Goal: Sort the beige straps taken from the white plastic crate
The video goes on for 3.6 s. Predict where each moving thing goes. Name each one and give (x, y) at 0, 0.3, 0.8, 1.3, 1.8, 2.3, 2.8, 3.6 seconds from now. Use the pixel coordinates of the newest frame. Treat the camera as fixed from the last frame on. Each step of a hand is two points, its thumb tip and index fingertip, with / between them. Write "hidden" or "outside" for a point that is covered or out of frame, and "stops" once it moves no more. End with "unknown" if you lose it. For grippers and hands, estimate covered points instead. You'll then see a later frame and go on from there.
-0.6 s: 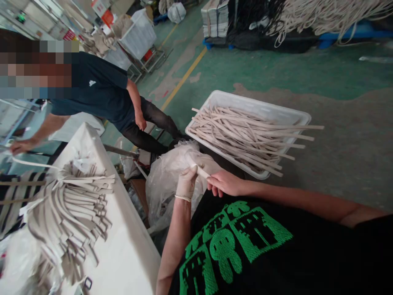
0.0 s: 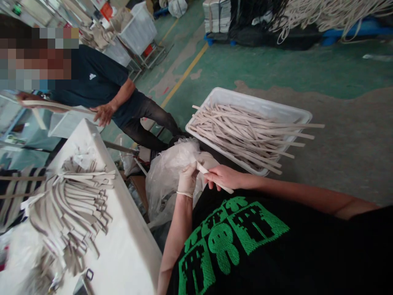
single beige strap: (209, 175) (208, 171) (208, 173) (220, 176) (205, 197) (207, 188) (210, 165) (238, 92)
left hand: (198, 161)/(199, 161) (202, 163)/(203, 164) (203, 166)/(210, 170) (181, 154)/(193, 146) (173, 154)/(181, 148) (202, 160)/(208, 154) (221, 174)/(221, 173) (206, 175)/(202, 168)
right hand: (203, 175)/(208, 185) (203, 174)/(211, 186) (200, 163)/(195, 163) (229, 182)/(235, 192) (207, 176)/(213, 182) (196, 167)/(206, 173) (205, 159)/(212, 161) (239, 70)/(244, 75)

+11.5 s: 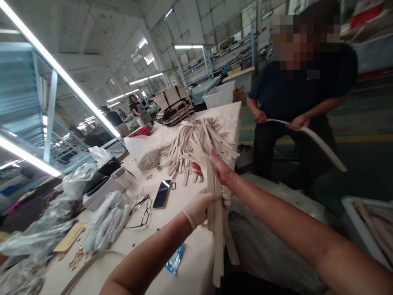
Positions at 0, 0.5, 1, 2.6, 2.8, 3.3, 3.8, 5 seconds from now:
bundle of beige straps: (214, 193) (312, 170) outside outside outside outside outside outside
left hand: (224, 195)/(223, 192) (311, 192)/(311, 176) (373, 220)/outside outside/(382, 282) (378, 275)/(373, 265) (376, 260)/(363, 244) outside (375, 260)/(358, 251)
right hand: (209, 152)/(195, 160) (332, 199)/(328, 198) outside outside outside outside outside outside

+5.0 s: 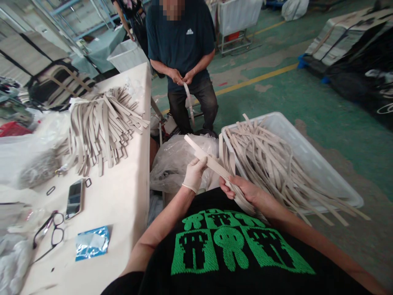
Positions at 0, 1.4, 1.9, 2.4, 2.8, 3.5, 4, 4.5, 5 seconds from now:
bundle of beige straps: (228, 179) (237, 173) (234, 171) (233, 172) (233, 173) (231, 163) (208, 162) (218, 160) (217, 158)
single beige strap: hidden (227, 183) (225, 177) (225, 177) (225, 178) (223, 171) (199, 167) (199, 165) (200, 162)
clear plastic sleeve: hidden hidden hidden hidden hidden (189, 171) (187, 166) (194, 174) (202, 168)
left hand: (207, 157)/(207, 157) (218, 169)/(214, 174) (197, 161)/(197, 159) (195, 169)/(193, 165) (195, 171)/(192, 163) (191, 172)/(194, 169) (191, 167)/(190, 168) (197, 162)/(205, 173) (215, 174)/(214, 171)
right hand: (228, 178)/(222, 186) (225, 182)/(227, 179) (224, 178)/(228, 180) (224, 179)/(226, 182) (225, 180)/(226, 182) (219, 170)/(216, 165) (205, 172)/(205, 169) (207, 163)/(209, 164) (208, 164)/(209, 164)

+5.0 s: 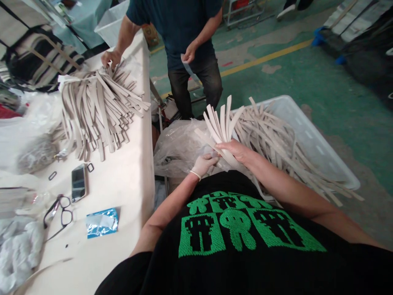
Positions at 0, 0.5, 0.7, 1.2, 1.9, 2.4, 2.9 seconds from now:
bundle of beige straps: (225, 142) (221, 138) (221, 133) (221, 133) (244, 163) (243, 163) (241, 165)
single beige strap: (206, 146) (207, 143) (207, 141) (209, 140) (223, 167) stops
clear plastic sleeve: (208, 152) (211, 155) (214, 164) (213, 161) (199, 149) stops
left hand: (221, 158)/(220, 156) (218, 155)/(216, 153) (220, 161)/(219, 158) (218, 160)/(218, 164) (200, 139)/(201, 147) (203, 142)/(204, 147) (208, 144)/(205, 148)
right hand: (215, 148)/(216, 148) (212, 146)/(212, 145) (211, 145)/(212, 143) (212, 143)/(214, 141) (231, 172)/(231, 168) stops

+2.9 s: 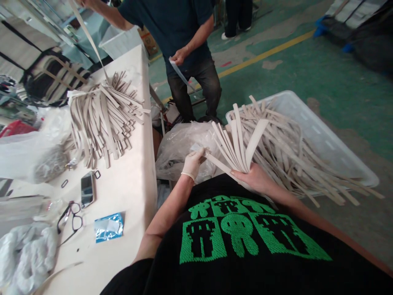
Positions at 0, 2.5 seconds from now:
bundle of beige straps: (242, 166) (255, 149)
single beige strap: (223, 167) (241, 169)
right hand: (231, 171)/(231, 168) (238, 158)/(235, 154)

